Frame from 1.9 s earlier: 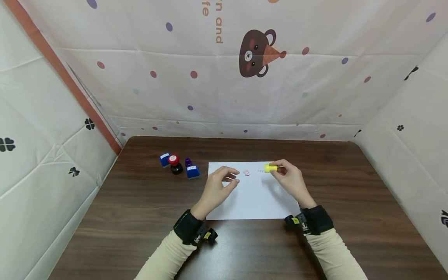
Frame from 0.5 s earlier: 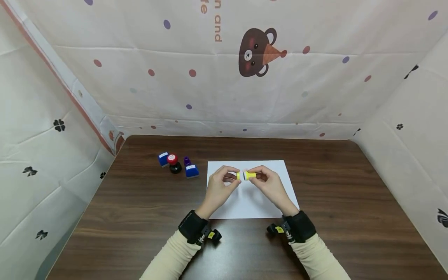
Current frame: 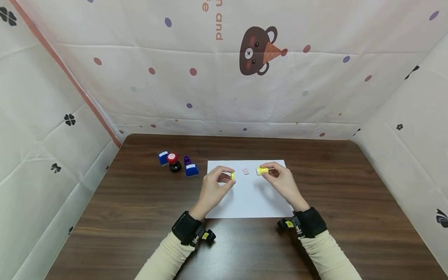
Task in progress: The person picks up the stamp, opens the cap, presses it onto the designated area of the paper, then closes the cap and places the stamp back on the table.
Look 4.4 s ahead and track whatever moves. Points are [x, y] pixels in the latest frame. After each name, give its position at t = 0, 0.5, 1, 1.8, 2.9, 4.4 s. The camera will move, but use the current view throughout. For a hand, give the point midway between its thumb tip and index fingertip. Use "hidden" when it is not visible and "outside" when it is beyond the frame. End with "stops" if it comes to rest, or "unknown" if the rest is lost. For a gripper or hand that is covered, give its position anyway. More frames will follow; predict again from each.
yellow stamp: [262, 170] [275, 165] stops
yellow stamp cap: [233, 176] [225, 174] [222, 176] stops
left hand: [235, 177] [227, 176] [224, 177] stops
right hand: [264, 172] [277, 166] stops

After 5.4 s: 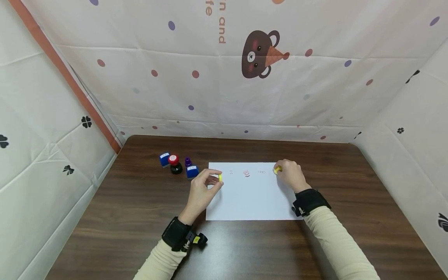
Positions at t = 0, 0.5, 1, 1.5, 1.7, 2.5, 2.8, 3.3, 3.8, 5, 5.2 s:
yellow stamp: [277, 170] [280, 166] [269, 164] [248, 174] [245, 176] [242, 178] [242, 178] [243, 178] [242, 179] [193, 174] [181, 173]
yellow stamp cap: [221, 178] [221, 176] [226, 176] [234, 176] [235, 177] [236, 178] [235, 179] [236, 180] [237, 182] [193, 178] [182, 177]
left hand: [222, 179] [223, 177] [228, 177] [236, 178] [238, 178] [239, 179] [238, 180] [239, 181] [241, 181] [195, 176] [183, 176]
right hand: [280, 171] [282, 167] [270, 166] [249, 176] [246, 177] [242, 179] [241, 180] [242, 180] [241, 180] [251, 178] [254, 179]

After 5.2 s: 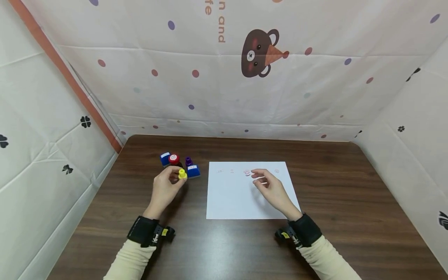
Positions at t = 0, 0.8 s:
yellow stamp: [182, 173] [170, 177]
yellow stamp cap: [183, 177] [172, 180]
left hand: [183, 175] [172, 178]

